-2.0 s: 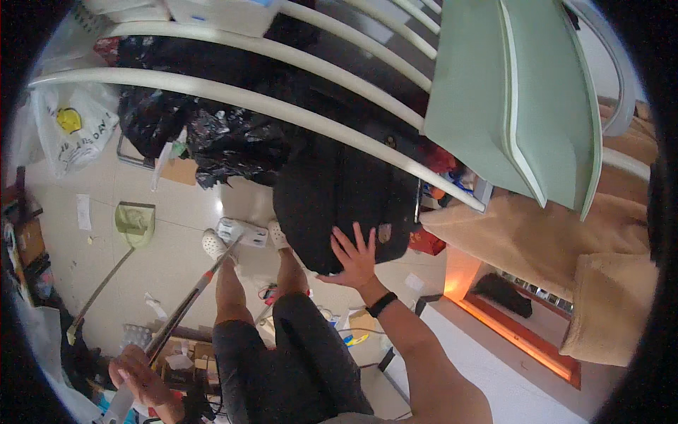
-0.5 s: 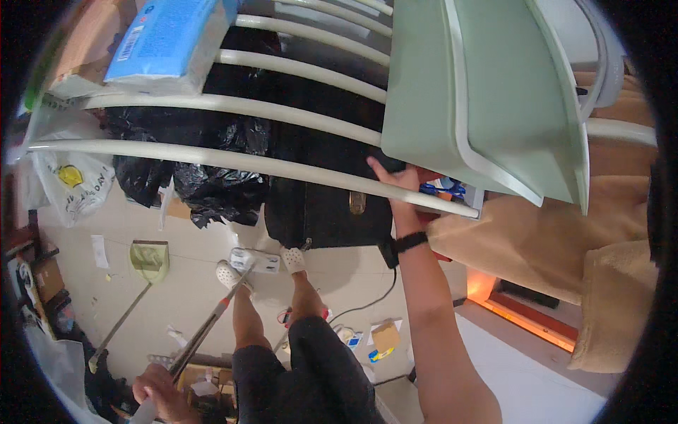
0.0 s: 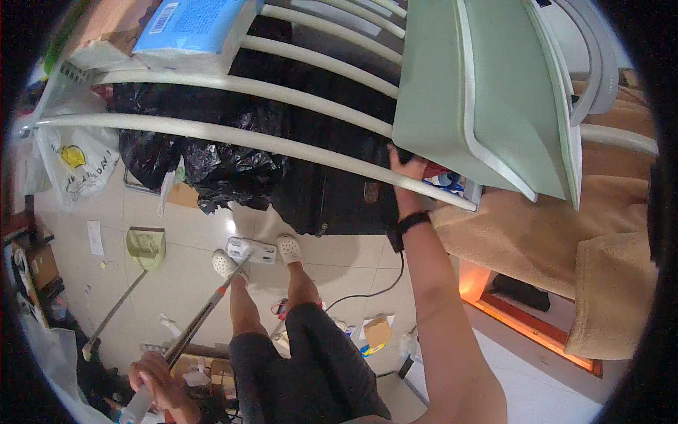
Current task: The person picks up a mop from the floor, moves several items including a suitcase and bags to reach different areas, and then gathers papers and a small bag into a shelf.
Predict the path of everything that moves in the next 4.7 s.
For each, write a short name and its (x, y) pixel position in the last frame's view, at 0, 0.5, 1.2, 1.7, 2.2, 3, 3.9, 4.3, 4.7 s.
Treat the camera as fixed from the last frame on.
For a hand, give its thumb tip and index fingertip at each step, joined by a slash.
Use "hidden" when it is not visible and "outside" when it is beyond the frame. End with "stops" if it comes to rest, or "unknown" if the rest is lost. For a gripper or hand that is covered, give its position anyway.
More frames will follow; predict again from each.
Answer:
flat mop with white head and orange collar: (218, 295) (215, 294) (217, 318) (222, 333) (206, 333) (225, 362) (262, 209) (275, 183) (271, 225)
black suitcase: (339, 170) (342, 166) (340, 152) (328, 149) (326, 143) (332, 154) (323, 108) stops
left hand: (138, 367)/(150, 378) (140, 378)/(150, 388) (161, 399)/(170, 406) (194, 415)/(201, 417) (176, 414)/(189, 418) (214, 404)/(228, 406) outside/(234, 418) outside/(220, 421) outside
right hand: (395, 148)/(418, 138) (324, 226)/(348, 198) (327, 215)/(344, 188) (328, 216)/(325, 173) (333, 201)/(332, 154) (323, 208)/(326, 163) (278, 186)/(274, 175) (291, 126)/(316, 128) (214, 286)/(228, 274)

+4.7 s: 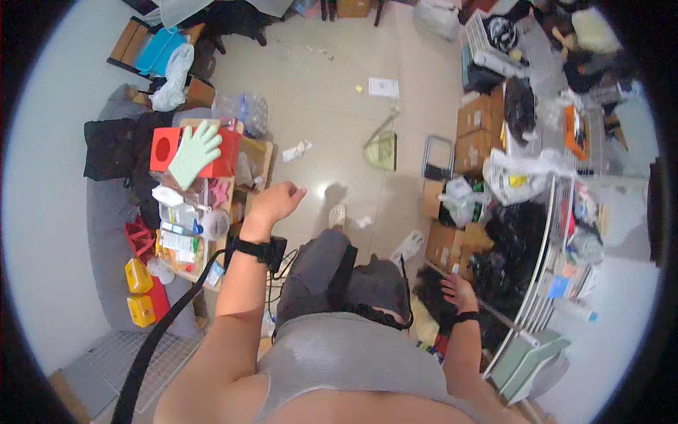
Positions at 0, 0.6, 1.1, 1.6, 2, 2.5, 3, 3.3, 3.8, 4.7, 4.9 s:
red gift bag with black contents: hidden hidden (314, 285) (314, 285) (314, 285) (314, 285) (323, 271) (319, 286) (365, 308) (345, 299) (336, 322)
metal pole with pale wire head: hidden hidden (296, 263) (296, 263) (296, 263) (296, 263) (310, 256) (310, 248) (316, 266) (316, 266) hidden
pink and white packets: hidden hidden hidden hidden (308, 298) (308, 298) (308, 298) (309, 297) (311, 295) (288, 298) (258, 313)
left hand: (302, 192)/(292, 193) (218, 182)/(225, 190) (206, 350)/(208, 347) (299, 391)/(298, 386) (318, 358)/(320, 354) (319, 297)/(323, 297) (331, 283)/(338, 282) (329, 301)/(331, 297) (373, 298)/(371, 298) (364, 310)/(364, 305) (347, 334)/(345, 327)
right hand: (453, 274)/(447, 277) (365, 159)/(368, 160) (301, 109)/(306, 110) (266, 208)/(270, 203) (270, 258)/(272, 251) (280, 269)/(279, 265) (304, 251)/(305, 252) (304, 242)/(305, 243) (312, 288)/(297, 290) (282, 289)/(280, 290) (250, 301)/(247, 304)

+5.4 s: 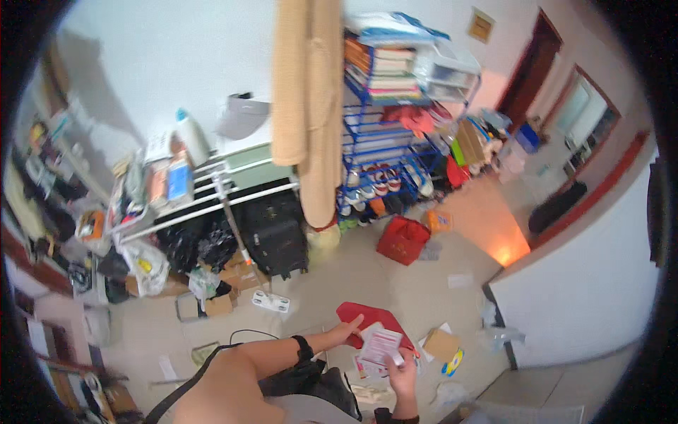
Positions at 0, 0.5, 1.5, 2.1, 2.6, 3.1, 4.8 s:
red gift bag with black contents: (373, 322) (299, 307) (129, 282) (131, 292) (128, 318) (117, 316) (124, 330)
pink and white packets: (379, 350) (296, 343) (127, 295) (123, 282) (111, 265) (106, 212) (120, 219)
white paper sheet: (369, 333) (274, 326) (122, 299) (120, 306) (122, 306) (112, 320) (117, 332)
left hand: (362, 318)/(365, 338) (289, 330)/(291, 323) (123, 293)/(129, 293) (112, 305)/(123, 302) (112, 307)/(121, 306) (101, 328)/(107, 325) (107, 343)/(113, 339)
right hand: (386, 360)/(398, 350) (308, 342)/(309, 337) (125, 286)/(125, 276) (121, 275)/(120, 272) (111, 260)/(116, 261) (105, 195)/(103, 195) (117, 212)/(118, 211)

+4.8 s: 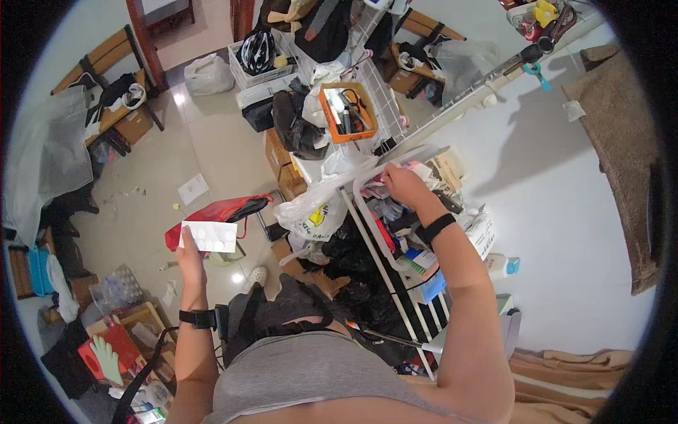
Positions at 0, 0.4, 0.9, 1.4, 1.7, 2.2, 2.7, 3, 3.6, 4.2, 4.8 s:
red gift bag with black contents: (217, 215) (220, 212) (220, 214) (216, 213) (239, 215) (232, 205) (226, 204) (223, 204) (201, 213) (250, 228) (236, 236)
pink and white packets: (377, 184) (375, 183) (378, 176) (381, 183) (322, 197) (259, 222) (252, 225) (251, 225) (242, 218) (326, 200) (382, 183)
white paper sheet: (210, 236) (215, 234) (214, 234) (213, 234) (249, 245) (265, 246) (264, 250) (262, 251) (247, 259) (256, 250) (240, 258)
left hand: (184, 228)/(196, 226) (188, 226)/(201, 225) (189, 225)/(201, 224) (188, 224)/(201, 225) (231, 224)/(236, 230) (240, 220)/(255, 223) (240, 222)/(249, 222) (240, 223)/(249, 226) (221, 229)/(229, 228) (238, 236)/(246, 241) (226, 243)/(234, 248)
right hand: (387, 179)/(388, 178) (384, 168)/(388, 166) (380, 183)/(389, 167) (396, 172)/(402, 168) (348, 196)/(357, 187) (275, 228)/(280, 219) (278, 221)/(278, 214) (280, 218)/(282, 212) (326, 203)/(331, 185) (351, 210)/(360, 195) (403, 179)/(401, 164)

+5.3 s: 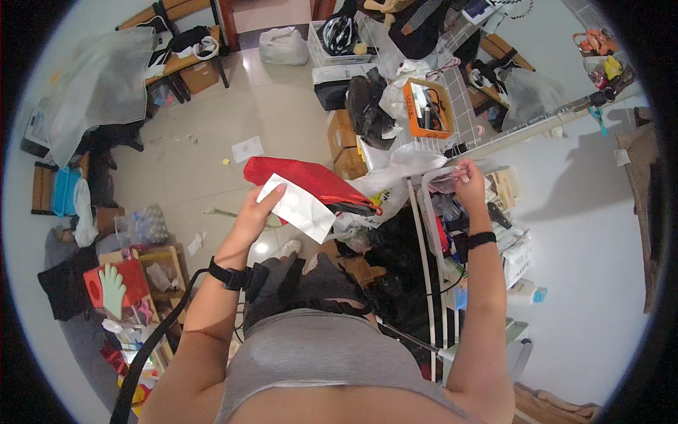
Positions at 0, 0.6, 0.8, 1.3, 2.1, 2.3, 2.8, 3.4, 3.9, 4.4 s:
red gift bag with black contents: (309, 182) (327, 163) (340, 156) (362, 162) (432, 291) (452, 334) (507, 360) (522, 356) (501, 348) (521, 376)
white paper sheet: (298, 208) (306, 195) (322, 190) (356, 206) (431, 304) (445, 369) (461, 404) (460, 397) (453, 399) (456, 401)
left hand: (280, 187)/(290, 195) (288, 175)/(296, 183) (304, 172)/(309, 177) (347, 198)/(346, 200) (355, 293)/(376, 280) (379, 316)/(398, 313) (485, 298)/(481, 299) (498, 302)/(493, 312) (479, 310)/(477, 298) (469, 374)/(475, 372)
right hand: (460, 177)/(459, 166) (436, 177)/(447, 163) (371, 204)/(391, 178) (370, 216)/(389, 186) (427, 318)/(457, 320) (447, 376)/(466, 386) (460, 407)/(473, 414) (457, 403)/(470, 409) (449, 405)/(460, 412) (450, 408)/(462, 415)

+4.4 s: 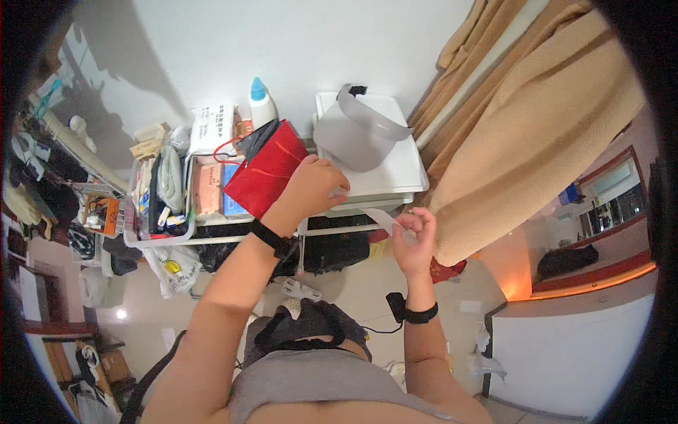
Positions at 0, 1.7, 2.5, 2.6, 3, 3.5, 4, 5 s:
red gift bag with black contents: (265, 170) (265, 170) (265, 170) (265, 170) (265, 170) (265, 170) (269, 174) (171, 260)
white paper sheet: (383, 220) (382, 162) (372, 158) (373, 158) hidden hidden hidden hidden
white lid of green storage box: (371, 148) (385, 135) (385, 130) (385, 130) (386, 132) (373, 144) (368, 148) (368, 148)
left hand: (341, 199)/(341, 189) (356, 156)/(352, 146) (357, 149)/(351, 141) (357, 149)/(351, 141) (358, 152)/(352, 143) (346, 179)/(342, 172) (257, 184)/(246, 170) (200, 298)/(194, 293)
right hand: (396, 227)/(414, 211) (377, 165)/(387, 163) (373, 161)/(377, 154) (374, 162)/(379, 156) (375, 168)/(375, 157) (386, 230)/(395, 209) (367, 243)/(372, 227) (256, 196)/(266, 180)

